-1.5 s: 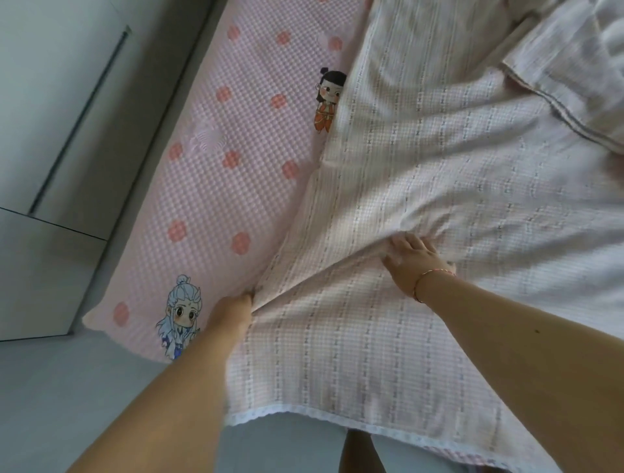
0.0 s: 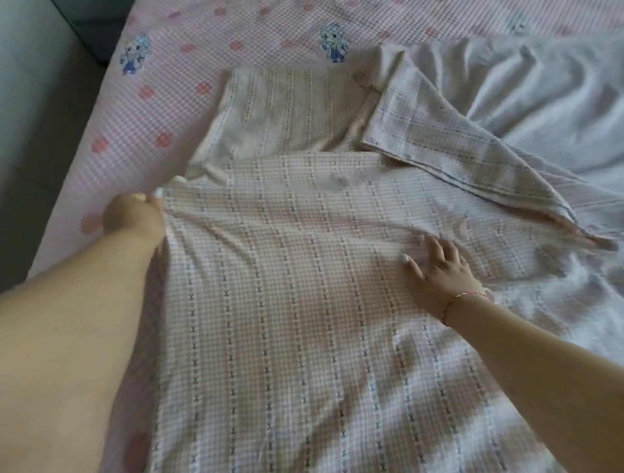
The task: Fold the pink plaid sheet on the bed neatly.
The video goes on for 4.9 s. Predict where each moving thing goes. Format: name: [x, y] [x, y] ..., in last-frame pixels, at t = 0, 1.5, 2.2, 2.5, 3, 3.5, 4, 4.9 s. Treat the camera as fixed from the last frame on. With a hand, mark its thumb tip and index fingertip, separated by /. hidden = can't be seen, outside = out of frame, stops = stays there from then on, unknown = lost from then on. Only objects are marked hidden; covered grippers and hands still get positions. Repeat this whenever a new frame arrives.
pink plaid sheet: [419, 215] [474, 253] [505, 267] [504, 266] [480, 260] [488, 271] [465, 279] [459, 238]
left hand: [155, 191]/[157, 212] [461, 383]/[427, 346] outside outside outside outside outside outside/[8, 391]
right hand: [404, 254]/[429, 235] [539, 353]/[538, 310] outside outside outside outside outside [171, 342]/[186, 352]

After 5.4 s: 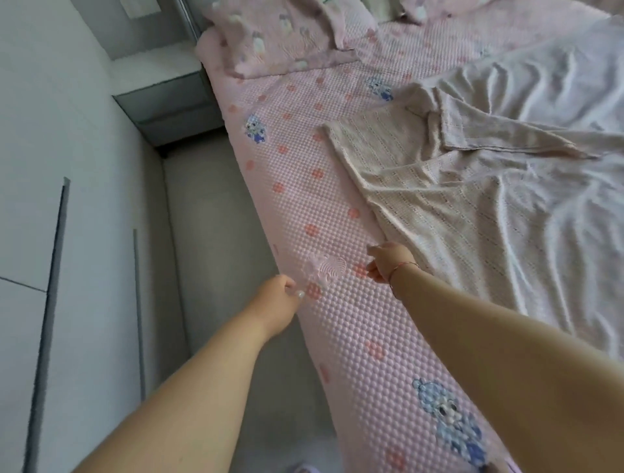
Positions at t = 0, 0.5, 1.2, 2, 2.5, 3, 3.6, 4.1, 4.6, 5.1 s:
pink plaid sheet: [522, 190] [522, 190] [522, 190] [482, 155] [434, 95] [422, 87] [422, 87] [442, 84] [451, 78] [468, 77]
left hand: [304, 290]/[300, 292] [237, 247]/[236, 249] [275, 137]/[273, 144] [331, 128]/[334, 126] [292, 132]/[286, 123] [296, 120]/[292, 115] [388, 120]/[391, 122] [417, 117]/[418, 123] [431, 70]/[431, 81] [438, 67]/[437, 73]
right hand: [368, 247]/[368, 256] [339, 248]/[337, 255] [345, 171]/[340, 183] [345, 153]/[345, 159] unknown

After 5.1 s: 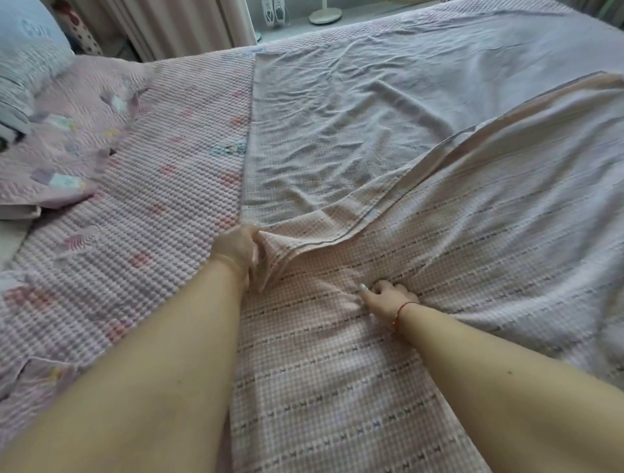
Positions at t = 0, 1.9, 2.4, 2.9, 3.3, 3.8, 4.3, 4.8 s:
pink plaid sheet: [429, 215] [362, 164] [353, 161] [363, 188] [404, 260] outside hidden hidden
left hand: [258, 230]/[267, 236] [297, 272]/[281, 254] [294, 272]/[266, 250] [294, 269]/[267, 250] [300, 297]/[280, 272] outside outside outside

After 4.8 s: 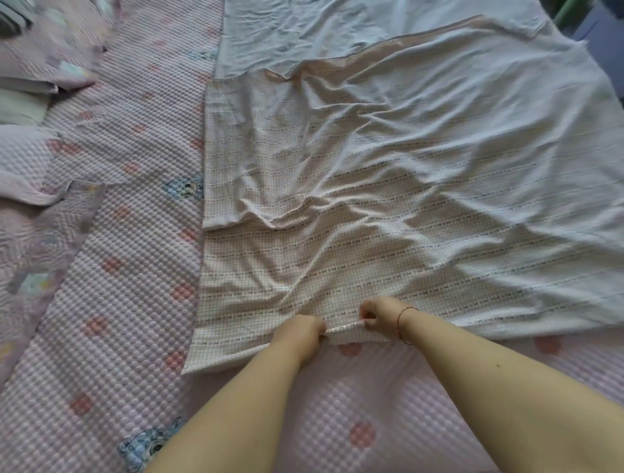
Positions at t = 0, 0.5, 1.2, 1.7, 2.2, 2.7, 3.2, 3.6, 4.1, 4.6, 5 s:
pink plaid sheet: [390, 156] [369, 99] stops
left hand: [319, 339]/[318, 340] [315, 370]/[313, 366] [440, 350]/[423, 340] [561, 220]/[534, 236] outside outside outside outside outside outside outside
right hand: [359, 323]/[363, 324] [378, 322]/[391, 325] [486, 329]/[489, 323] [612, 202]/[618, 217] outside unknown

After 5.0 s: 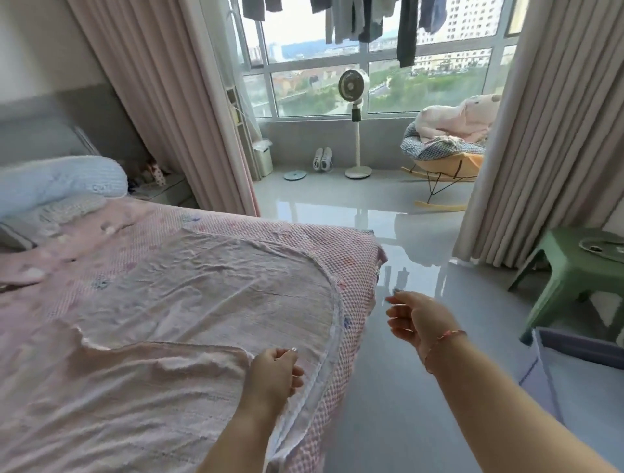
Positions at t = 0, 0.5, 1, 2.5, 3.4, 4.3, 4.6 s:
pink plaid sheet: [151, 361] [151, 361] [151, 361] [205, 362] [190, 376] [195, 398] [190, 396]
left hand: [293, 350]/[298, 358] [277, 290]/[281, 296] [276, 272]/[280, 273] [267, 280]/[269, 284] [255, 322]/[238, 336] [267, 356]/[250, 368] [242, 360]/[241, 364]
right hand: [395, 295]/[385, 302] [341, 252]/[338, 254] [326, 257]/[329, 259] [276, 256]/[285, 253] [263, 273]/[264, 272] [225, 354]/[231, 353] [215, 352]/[214, 348]

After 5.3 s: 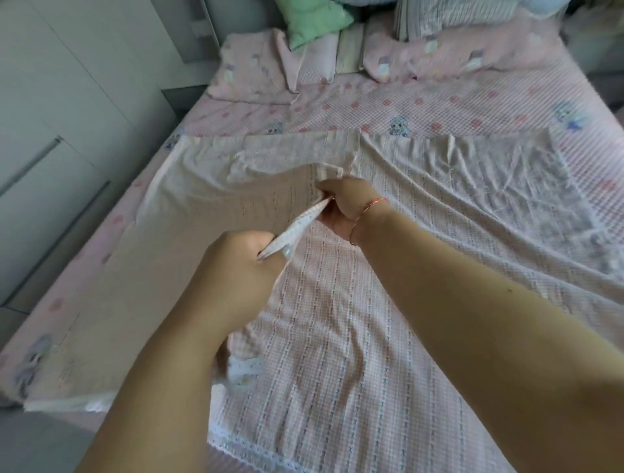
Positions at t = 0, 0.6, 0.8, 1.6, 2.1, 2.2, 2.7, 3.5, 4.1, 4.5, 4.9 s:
pink plaid sheet: [312, 268] [387, 235] [421, 260] [423, 285] [407, 288] [396, 288] [382, 297] [365, 301] [369, 301] [373, 296] [411, 311]
left hand: [288, 241]/[254, 264] [581, 225]/[537, 254] [605, 279]/[570, 295] outside [608, 472]/[574, 418] [542, 438]/[530, 418] outside/[430, 472] outside [366, 390]/[345, 379] [569, 452]/[546, 426] outside
right hand: [315, 191]/[308, 180] [504, 147]/[485, 137] [549, 203]/[540, 190] outside/[623, 323] [582, 383]/[588, 387] [580, 406]/[591, 415] [623, 434]/[622, 439] outside [602, 409]/[618, 422] outside outside

